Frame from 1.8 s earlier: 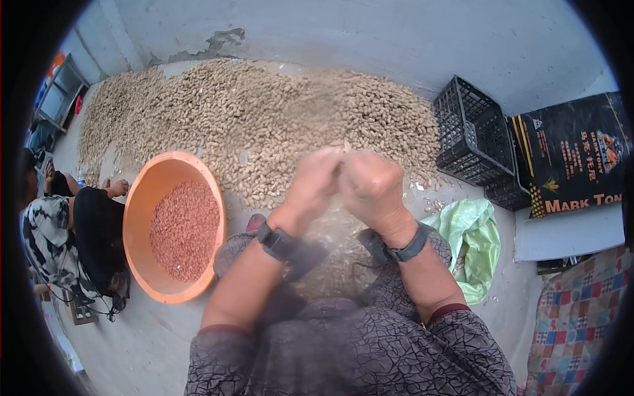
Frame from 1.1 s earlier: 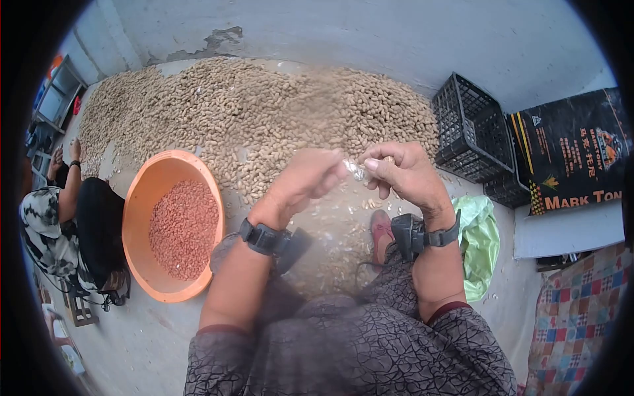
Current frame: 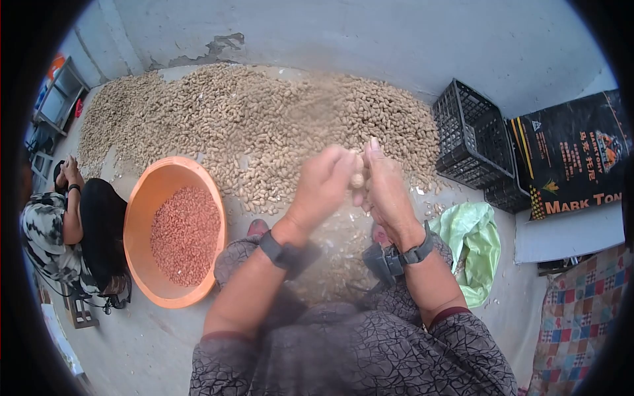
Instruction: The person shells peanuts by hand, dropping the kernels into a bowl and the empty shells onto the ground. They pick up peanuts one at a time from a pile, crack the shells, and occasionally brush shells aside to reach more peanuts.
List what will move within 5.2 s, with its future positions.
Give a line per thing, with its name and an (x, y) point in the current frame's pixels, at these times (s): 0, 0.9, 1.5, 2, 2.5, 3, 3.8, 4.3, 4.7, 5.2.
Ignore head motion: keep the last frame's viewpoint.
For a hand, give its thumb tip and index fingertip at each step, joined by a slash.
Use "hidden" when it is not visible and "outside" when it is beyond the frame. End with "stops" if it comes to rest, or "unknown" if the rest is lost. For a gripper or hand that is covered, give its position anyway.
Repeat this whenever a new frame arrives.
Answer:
peanut pod: (358, 179) (359, 172) (360, 167) (362, 165) (362, 157) (363, 161) (361, 158) (360, 157) (358, 156) (353, 163)
left hand: (355, 158)/(357, 167) (364, 169)/(383, 162) (371, 168)/(383, 161) (369, 164)/(379, 153) (357, 160)/(375, 150) (374, 164)/(379, 162) (356, 157)/(376, 159) (357, 155)/(371, 152) (347, 157)/(362, 158) (342, 163)/(359, 169)
right hand: (371, 143)/(350, 168) (358, 159)/(345, 161) (361, 157)/(347, 167) (361, 155)/(346, 165) (360, 158)/(346, 163) (358, 157)/(345, 167) (359, 149)/(354, 167) (351, 163)/(342, 170) (343, 163)/(339, 169) (334, 176)/(350, 179)

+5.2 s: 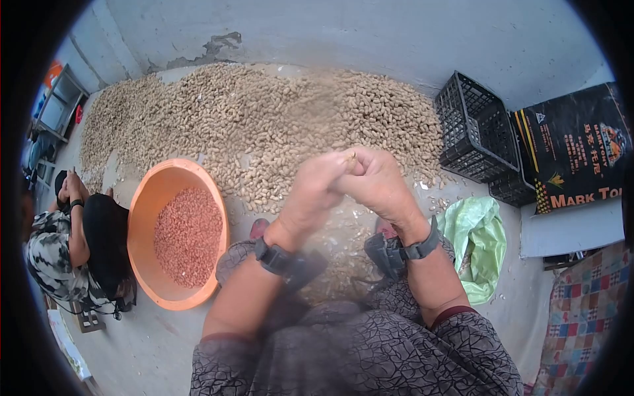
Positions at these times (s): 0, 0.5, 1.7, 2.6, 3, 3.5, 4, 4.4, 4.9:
peanut pod: (352, 162) (350, 152) (338, 164) (336, 169) (342, 168) (358, 164) (340, 153) (355, 154) (362, 158)
left hand: (340, 163)/(357, 169) (343, 152)/(358, 170) (331, 146)/(343, 155) (320, 148)/(335, 157) (323, 143)/(339, 159) (350, 149)/(361, 173) (331, 146)/(348, 149) (345, 149)/(363, 150) (351, 152)/(375, 162)
right hand: (332, 176)/(349, 179) (352, 158)/(349, 158) (351, 163)/(346, 155) (353, 168)/(345, 159) (360, 158)/(353, 151) (372, 151)/(367, 145) (391, 156)/(377, 153) (350, 164)/(344, 150) (348, 161)/(340, 161)

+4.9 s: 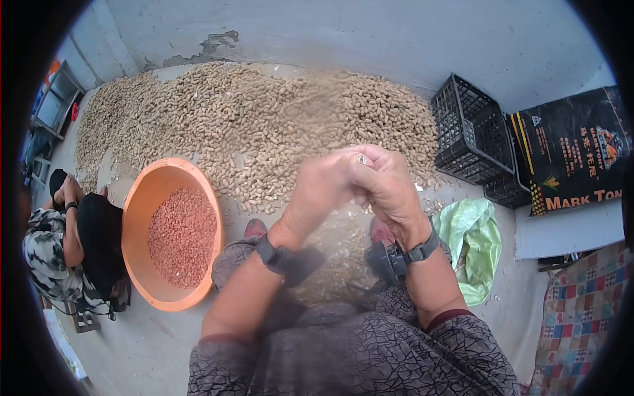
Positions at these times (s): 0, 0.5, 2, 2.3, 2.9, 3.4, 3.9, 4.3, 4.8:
peanut pod: (360, 159) (353, 155) (338, 151) (346, 161) (348, 165) (343, 161) (341, 161) (354, 164) hidden
left hand: (349, 153)/(373, 163) (337, 149)/(363, 167) (330, 146)/(346, 153) (338, 152)/(346, 156) (345, 159)/(343, 167) (327, 146)/(346, 152) (332, 148)/(351, 159) (336, 146)/(354, 154) (360, 168)/(366, 158)
right hand: (346, 162)/(337, 161) (338, 161)/(335, 165) (348, 153)/(341, 159) (356, 161)/(347, 164) (349, 155)/(350, 168) (351, 168)/(349, 172) (348, 177)/(346, 174) (366, 164)/(363, 161) (388, 130)/(362, 150)

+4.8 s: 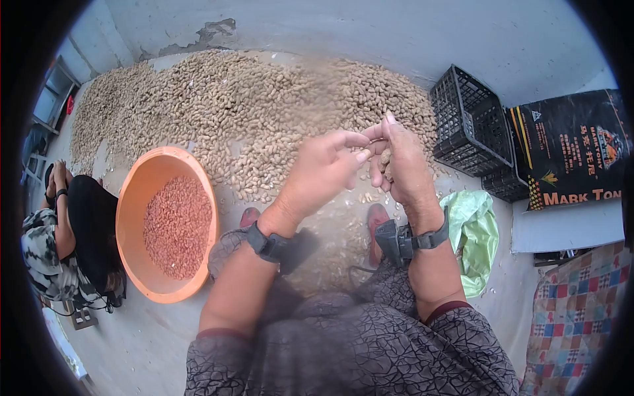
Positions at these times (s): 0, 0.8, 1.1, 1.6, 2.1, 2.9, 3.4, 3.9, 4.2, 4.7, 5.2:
peanut pod: (382, 158) (349, 138) (348, 138) (353, 138) (360, 140) (366, 149) (371, 152) (369, 146) (367, 142) (368, 140) (347, 137)
left hand: (361, 155)/(368, 144) (342, 136)/(353, 132) (338, 132)/(350, 136) (346, 139)/(357, 136) (356, 147)/(369, 136) (367, 160)/(384, 153) (372, 160)/(382, 155) (359, 140)/(376, 133) (357, 153)/(373, 134) (360, 159)/(376, 160) (337, 131)/(353, 135)
right hand: (392, 116)/(364, 136) (370, 124)/(354, 145) (358, 137)/(358, 142) (355, 139)/(355, 126) (355, 143)/(340, 134) (362, 140)/(344, 141) (355, 144)/(341, 148) (363, 132)/(345, 134) (357, 143)/(339, 141) (352, 143)/(344, 143) (357, 137)/(356, 142)

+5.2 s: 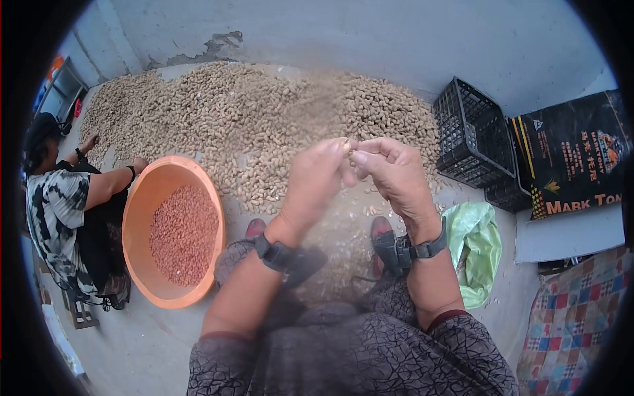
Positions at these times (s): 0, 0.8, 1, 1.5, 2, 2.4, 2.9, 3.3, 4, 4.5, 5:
peanut pod: hidden hidden hidden hidden (385, 183) (369, 189) (352, 153) (346, 153) (352, 156) (356, 163) (365, 153)
left hand: (340, 147)/(355, 150) (332, 148)/(350, 151) (332, 146)/(346, 159) (331, 143)/(345, 163) (333, 144)/(344, 146) (367, 185)/(372, 188) (357, 153)/(367, 159) (339, 140)/(352, 154) (340, 143)/(355, 168) (350, 152)/(361, 175) (338, 146)/(348, 156)
right hand: (358, 153)/(358, 158) (347, 159)/(346, 165) (349, 161)/(351, 162) (349, 165)/(352, 164) (382, 133)/(358, 164) (372, 137)/(350, 164) (357, 155)/(352, 151) (354, 157)/(349, 146) (356, 162)/(358, 160) (358, 170)/(356, 167) (374, 150)/(363, 152)

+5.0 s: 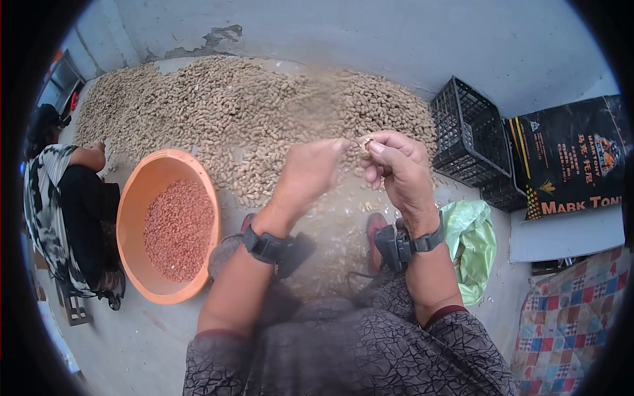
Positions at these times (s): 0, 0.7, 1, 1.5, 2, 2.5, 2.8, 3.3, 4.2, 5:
peanut pod: (368, 146) (359, 145) (354, 146) (348, 153) (345, 155) (345, 158) (346, 159) (345, 156) (353, 177) hidden
left hand: (340, 139)/(349, 149) (357, 150)/(354, 164) (352, 149)/(355, 163) (338, 148)/(350, 164) (336, 148)/(346, 166) (349, 170)/(342, 164) (338, 146)/(350, 161) (333, 137)/(340, 167) (347, 168)/(351, 178) (260, 133)/(270, 141)
right hand: (376, 143)/(365, 145) (367, 141)/(356, 153) (361, 144)/(351, 154) (354, 149)/(346, 149) (350, 152)/(345, 157) (351, 156)/(347, 157) (354, 155)/(348, 155) (355, 154)/(350, 156) (356, 163)/(349, 173) (344, 201)/(345, 201)

